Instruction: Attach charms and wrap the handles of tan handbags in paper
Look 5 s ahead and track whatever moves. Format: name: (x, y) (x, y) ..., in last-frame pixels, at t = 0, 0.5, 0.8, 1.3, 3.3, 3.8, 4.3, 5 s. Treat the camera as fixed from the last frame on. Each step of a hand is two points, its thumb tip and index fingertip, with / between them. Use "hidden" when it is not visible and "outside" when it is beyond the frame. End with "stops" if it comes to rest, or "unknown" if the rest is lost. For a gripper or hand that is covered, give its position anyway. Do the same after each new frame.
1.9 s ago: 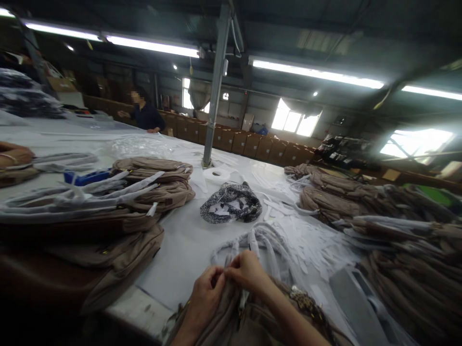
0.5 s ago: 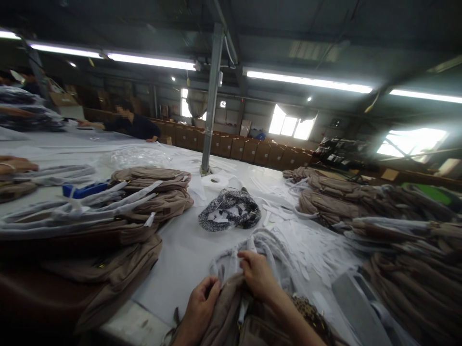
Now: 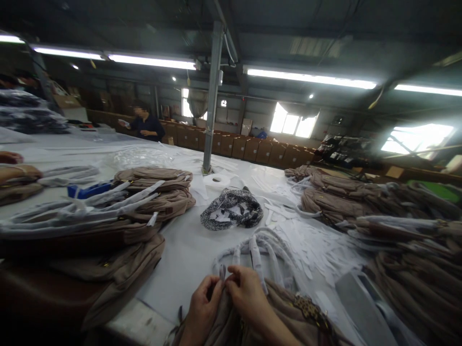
tan handbag with paper-wrapped handles and leopard charm: (269, 312) (272, 313) (272, 314) (272, 312) (266, 318) (267, 309) (281, 319) (317, 331)
right hand: (230, 283)/(221, 276) (227, 284)/(223, 285) (228, 286)/(224, 289) (229, 280)/(227, 284) (314, 331)/(312, 334) (321, 309)/(315, 310) (310, 301)/(307, 289) (335, 268)/(318, 266)

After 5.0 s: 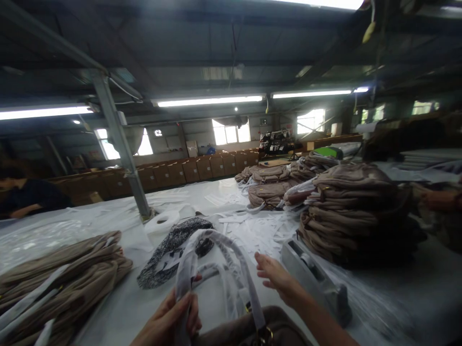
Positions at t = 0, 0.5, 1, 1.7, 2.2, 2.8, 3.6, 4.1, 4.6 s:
tan handbag with paper-wrapped handles and leopard charm: (235, 329) (242, 272) (222, 283) (222, 326) (211, 325) (228, 313) (224, 320) (229, 315) (229, 307)
left hand: (192, 293)/(202, 282) (199, 284)/(194, 256) (197, 244)/(202, 258) (191, 279)/(195, 281) (206, 261)/(216, 262) (213, 256)/(220, 249) (198, 276)/(200, 285) (205, 289)/(203, 296) (198, 233)/(202, 223)
right hand: (255, 254)/(252, 258) (227, 248)/(230, 250) (224, 240)/(231, 245) outside unknown

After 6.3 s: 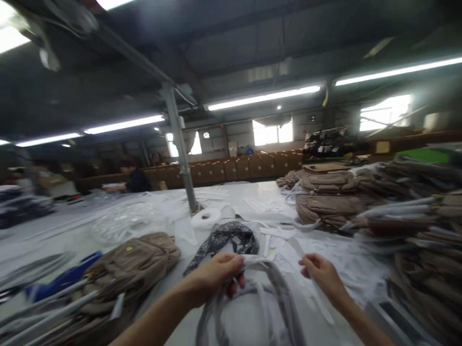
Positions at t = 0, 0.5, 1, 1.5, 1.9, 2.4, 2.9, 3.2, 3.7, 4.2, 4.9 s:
tan handbag with paper-wrapped handles and leopard charm: (278, 308) (270, 302) outside outside outside outside outside outside outside outside outside
white paper strip: (309, 272) (302, 282) (291, 297) (273, 322) (267, 308) (272, 305) (269, 290) (271, 293) (277, 293) (283, 293) (275, 278)
left hand: (247, 256)/(243, 276) (259, 265)/(256, 281) (296, 336)/outside (293, 335)/outside (286, 343)/(271, 343) (291, 336)/(288, 324) (273, 283)/(269, 296) (270, 282)/(268, 288) (278, 306)/(278, 307) (286, 285)/(273, 278) (277, 247)/(268, 261)

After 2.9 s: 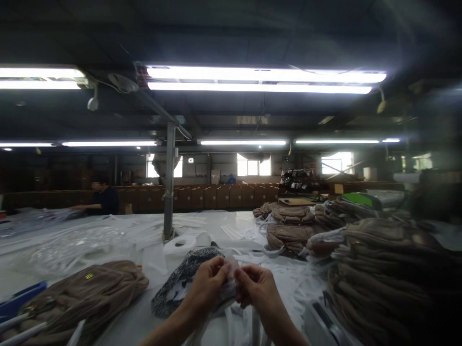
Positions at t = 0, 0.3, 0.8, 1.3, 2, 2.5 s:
tan handbag with paper-wrapped handles and leopard charm: (220, 317) (224, 316) (222, 315) (221, 313) (212, 308) outside
white paper strip: (232, 269) (233, 269) (236, 269) (240, 270) (236, 261) (229, 248)
left hand: (235, 263)/(232, 275) (233, 262)/(232, 269) (236, 274)/(236, 280) (241, 265)/(236, 268) (239, 242)/(233, 252) (229, 227)/(226, 235)
right hand: (235, 267)/(234, 277) (231, 266)/(232, 283) (234, 269)/(236, 287) (239, 269)/(236, 280) (237, 280)/(238, 284) (233, 286)/(229, 259)

